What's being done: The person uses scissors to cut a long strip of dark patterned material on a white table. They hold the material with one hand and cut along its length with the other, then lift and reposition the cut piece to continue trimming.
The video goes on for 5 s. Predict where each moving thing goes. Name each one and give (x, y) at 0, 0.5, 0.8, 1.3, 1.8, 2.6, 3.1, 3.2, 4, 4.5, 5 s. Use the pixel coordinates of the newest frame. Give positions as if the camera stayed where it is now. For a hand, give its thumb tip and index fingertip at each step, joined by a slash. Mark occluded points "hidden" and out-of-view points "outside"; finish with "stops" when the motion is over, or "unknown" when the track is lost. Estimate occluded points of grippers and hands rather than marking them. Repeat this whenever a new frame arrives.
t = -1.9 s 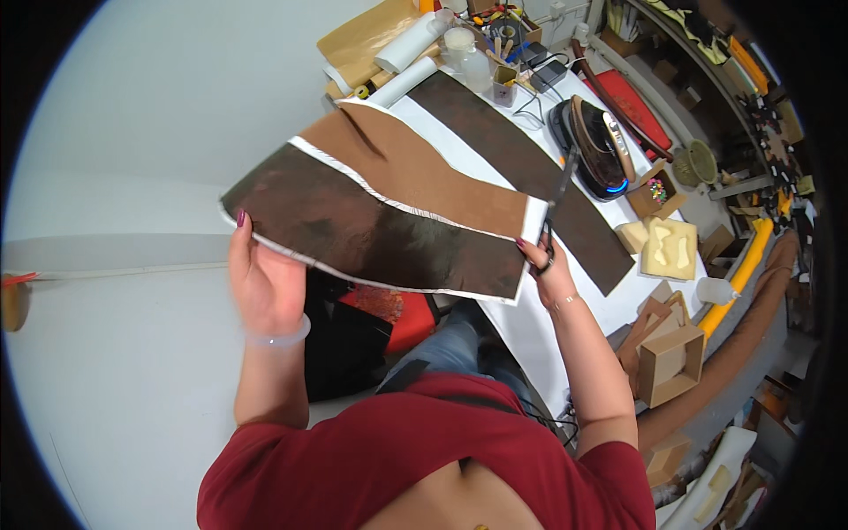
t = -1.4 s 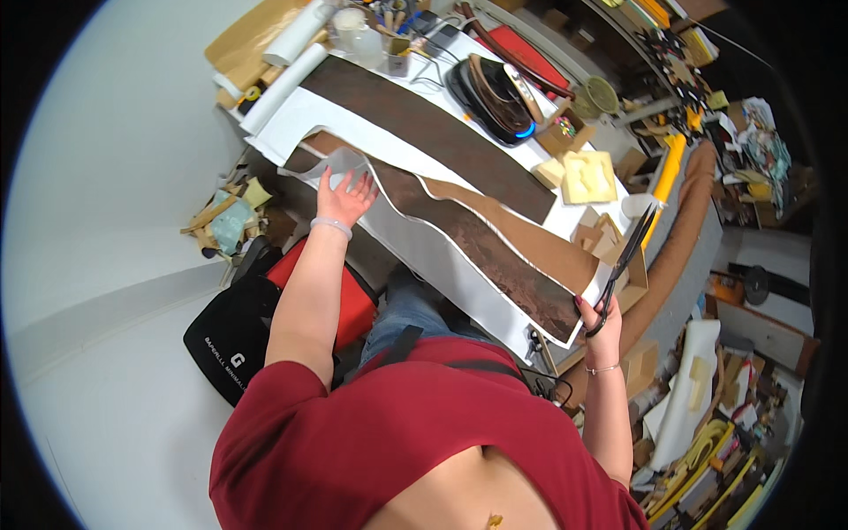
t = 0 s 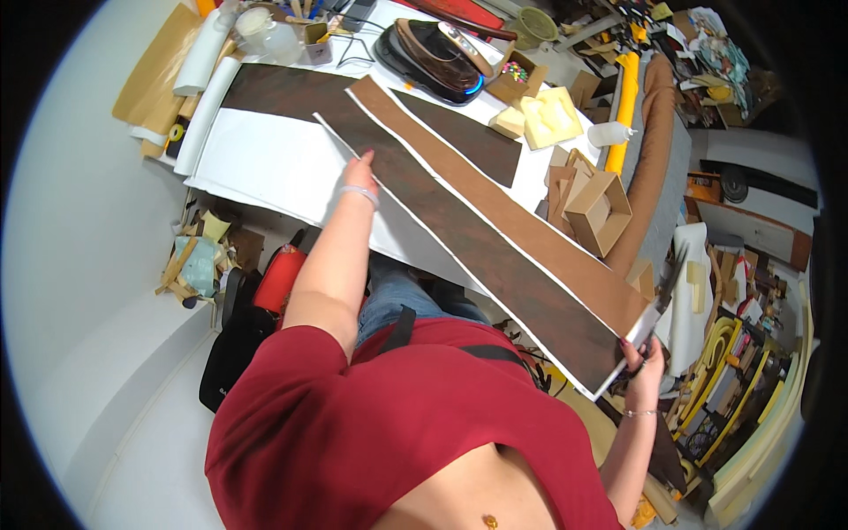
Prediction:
dark patterned strip on white backing: (470, 238) (361, 194) (374, 206) (435, 248) (458, 265) (454, 241) (454, 241) (454, 241) (454, 241) (454, 241) (446, 255)
tan strip on white backing: (497, 212) (388, 167) (405, 184) (458, 222) (473, 236) (458, 212) (458, 212) (458, 212) (458, 212) (458, 212) (466, 225)
smaller black scissors: (652, 325) (507, 243) (497, 242) (535, 285) (526, 293) (572, 290) (558, 262) (561, 261) (573, 256) stops
large black tailor's shears: hidden hidden hidden (534, 296) (534, 296) (534, 296) (537, 287) (538, 287) (489, 290) (533, 257) (533, 281)
left hand: (370, 151)/(369, 148) (282, 180)/(271, 187) (406, 269)/(403, 277) (469, 282)/(469, 280) (470, 288)/(467, 284) (490, 305)/(486, 311) (521, 294)/(516, 288) (522, 292)/(518, 288) (450, 320)/(448, 315) (519, 304)/(524, 298) (463, 289)/(459, 293)
right hand: (623, 340)/(633, 333) (490, 266)/(496, 267) (482, 265)/(493, 266) (542, 300)/(544, 304) (535, 309)/(537, 310) (572, 313)/(580, 308) (564, 288)/(570, 275) (566, 284)/(573, 272) (575, 281)/(575, 275) (535, 307)/(526, 291) (543, 309)/(544, 303)

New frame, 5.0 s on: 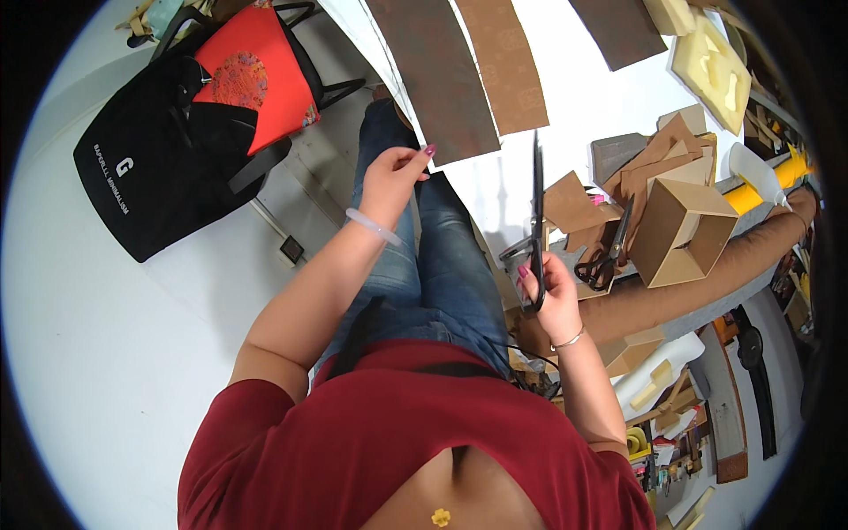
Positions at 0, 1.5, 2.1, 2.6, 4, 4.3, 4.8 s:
dark patterned strip on white backing: (431, 66) (442, 106) (444, 110) (442, 109) (439, 101) stops
tan strip on white backing: (504, 60) (509, 92) (509, 95) (508, 94) (503, 80) stops
large black tailor's shears: (538, 225) (511, 214) (510, 216) (510, 209) (507, 179) (508, 173) (508, 164)
left hand: (429, 151)/(422, 155) (435, 158)/(436, 153) (436, 158)/(436, 153) (437, 161)/(438, 153) (440, 171)/(441, 160) (443, 175)/(445, 163) (444, 182)/(448, 169)
right hand: (519, 274)/(527, 267) (504, 255)/(509, 257) (500, 254)/(510, 259) (499, 246)/(508, 250) (497, 218)/(503, 223) (497, 215)/(503, 219) (498, 207)/(503, 211)

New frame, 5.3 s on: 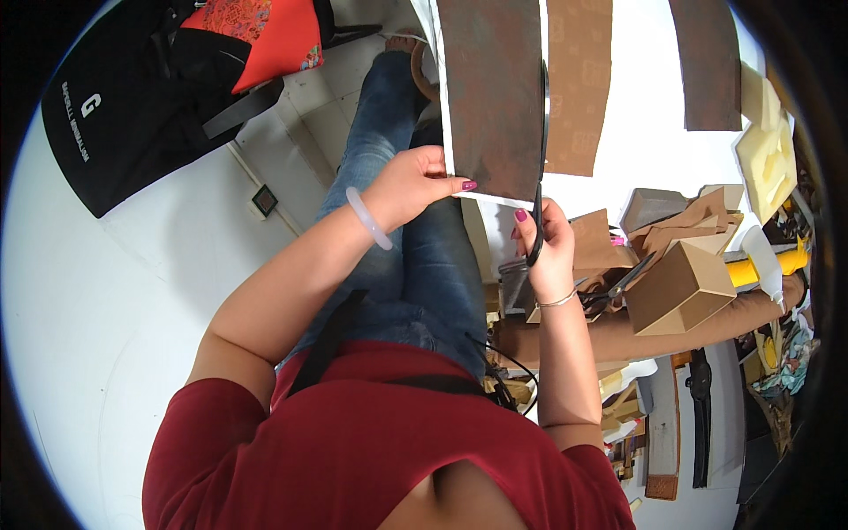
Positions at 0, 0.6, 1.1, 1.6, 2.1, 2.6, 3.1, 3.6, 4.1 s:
dark patterned strip on white backing: (493, 86) (495, 82) (499, 76) (502, 72) (510, 74) (504, 62) (511, 56) stops
tan strip on white backing: (579, 79) (583, 71) (585, 61) (586, 39) (589, 22) (584, 12) (584, 12) (580, 0) outside
large black tailor's shears: (542, 166) (548, 148) (553, 135) (558, 121) (562, 106) (561, 111) (558, 116) (557, 109) (558, 104)
left hand: (466, 186)/(474, 169) (469, 194)/(477, 178) (475, 206)/(483, 189) (480, 218)/(491, 201) (485, 235)/(494, 222) (474, 146)/(465, 116) (495, 80)/(496, 11) (492, 89)/(495, 19) (484, 92)/(491, 24)
right hand: (516, 210)/(521, 215) (523, 193)/(531, 202) (529, 179)/(533, 186) (531, 168)/(539, 179) (538, 152)/(544, 162) (543, 160)/(546, 168) (532, 166)/(542, 176) (535, 156)/(543, 167) (533, 151)/(543, 162)

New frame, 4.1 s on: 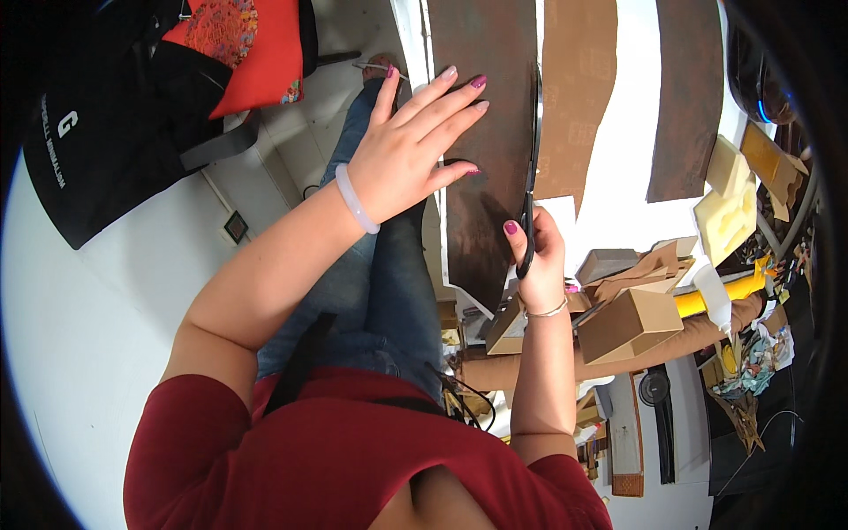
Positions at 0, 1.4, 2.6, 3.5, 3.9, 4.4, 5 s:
dark patterned strip on white backing: (493, 132) (500, 86) (501, 83) (498, 66) (502, 60) (494, 22) (493, 23)
tan strip on white backing: (578, 95) (588, 41) (593, 36) (588, 15) (591, 11) outside outside
large black tailor's shears: (531, 176) (540, 169) (546, 145) (550, 126) (552, 111) (555, 124) (552, 104)
left hand: (467, 169)/(484, 107) (466, 147)/(483, 80) (463, 155)/(484, 91) (461, 164)/(487, 102) (461, 170)/(483, 112) (477, 63)/outside (471, 70)/outside
right hand: (504, 221)/(512, 228) (512, 216)/(521, 226) (519, 194)/(529, 202) (522, 171)/(532, 185) (524, 156)/(535, 173) (530, 171)/(541, 182) (529, 151)/(541, 165)

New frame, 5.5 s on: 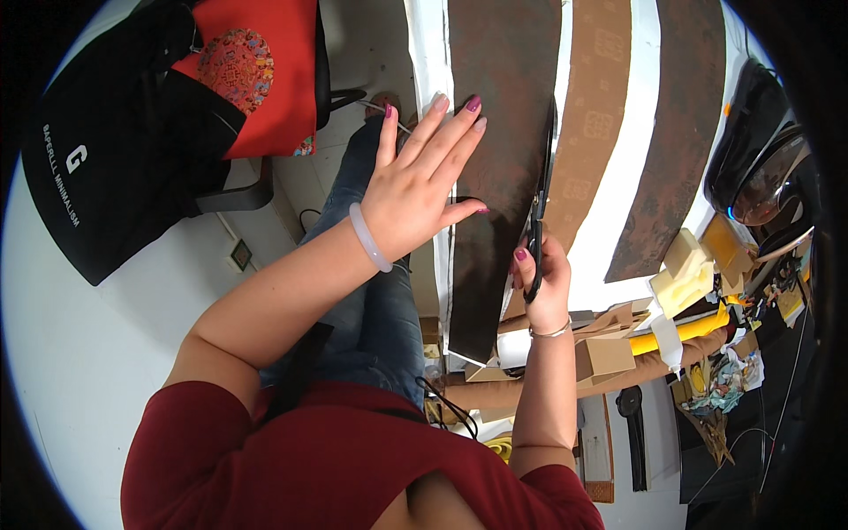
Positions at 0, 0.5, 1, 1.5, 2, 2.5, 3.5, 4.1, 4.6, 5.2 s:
dark patterned strip on white backing: (504, 152) (506, 155) (508, 153) (507, 146) (502, 166) (499, 162) (494, 155) (496, 134) (498, 130) (494, 112)
tan strip on white backing: (594, 126) (591, 129) (596, 108) (597, 104) (594, 106) (594, 104) (592, 101) (599, 91) (603, 73) (611, 43)
large black tailor's shears: (541, 205) (543, 188) (540, 200) (544, 175) (542, 190) (547, 171) (546, 166) (550, 141) (552, 125) (552, 101)
left hand: (475, 208)/(480, 129) (476, 213)/(479, 133) (513, 133)/(523, 53) (510, 127)/(516, 43) (507, 151)/(514, 65) unknown
right hand: (514, 248)/(522, 255) (516, 234)/(524, 241) (520, 238)/(524, 245) (520, 220)/(526, 228) (518, 230)/(524, 237) (522, 212)/(523, 220) (521, 206)/(526, 219) (521, 185)/(525, 196) (526, 169)/(525, 180) (520, 146)/(527, 163)

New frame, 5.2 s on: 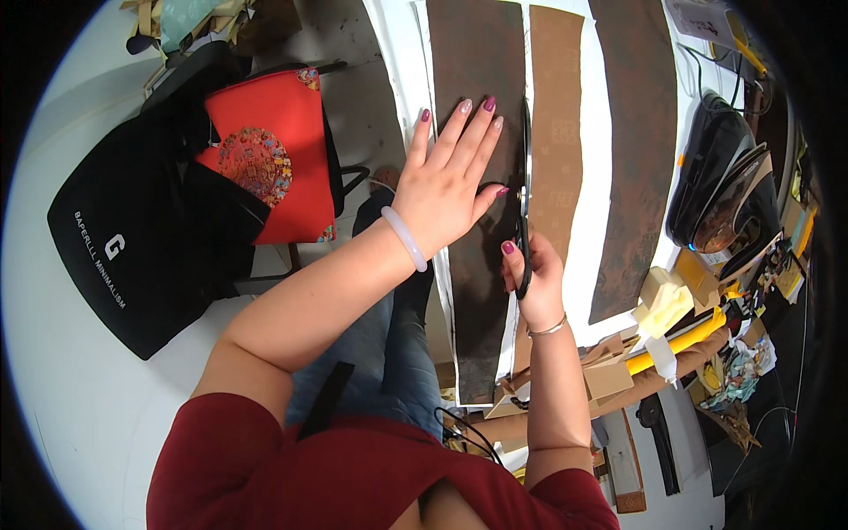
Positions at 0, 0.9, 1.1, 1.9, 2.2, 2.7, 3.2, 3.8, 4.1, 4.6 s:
dark patterned strip on white backing: (480, 225) (482, 228) (482, 227) (482, 226) (482, 225) (484, 228) (482, 217) (490, 260) (489, 301) (500, 317)
tan strip on white backing: (554, 192) (544, 168) stops
large black tailor's shears: (525, 199) (527, 171) (527, 170) (530, 152) (530, 145) (532, 120) (532, 96) (610, 292) (542, 380) (482, 390)
right hand: (502, 243)/(510, 252) (508, 217)/(512, 224) (509, 216)/(511, 222) (507, 196)/(515, 208) (508, 188)/(514, 201) (513, 162)/(515, 178) (519, 138)/(522, 154) (600, 337)/(577, 328) (536, 413)/(519, 399) (474, 416)/(476, 414)

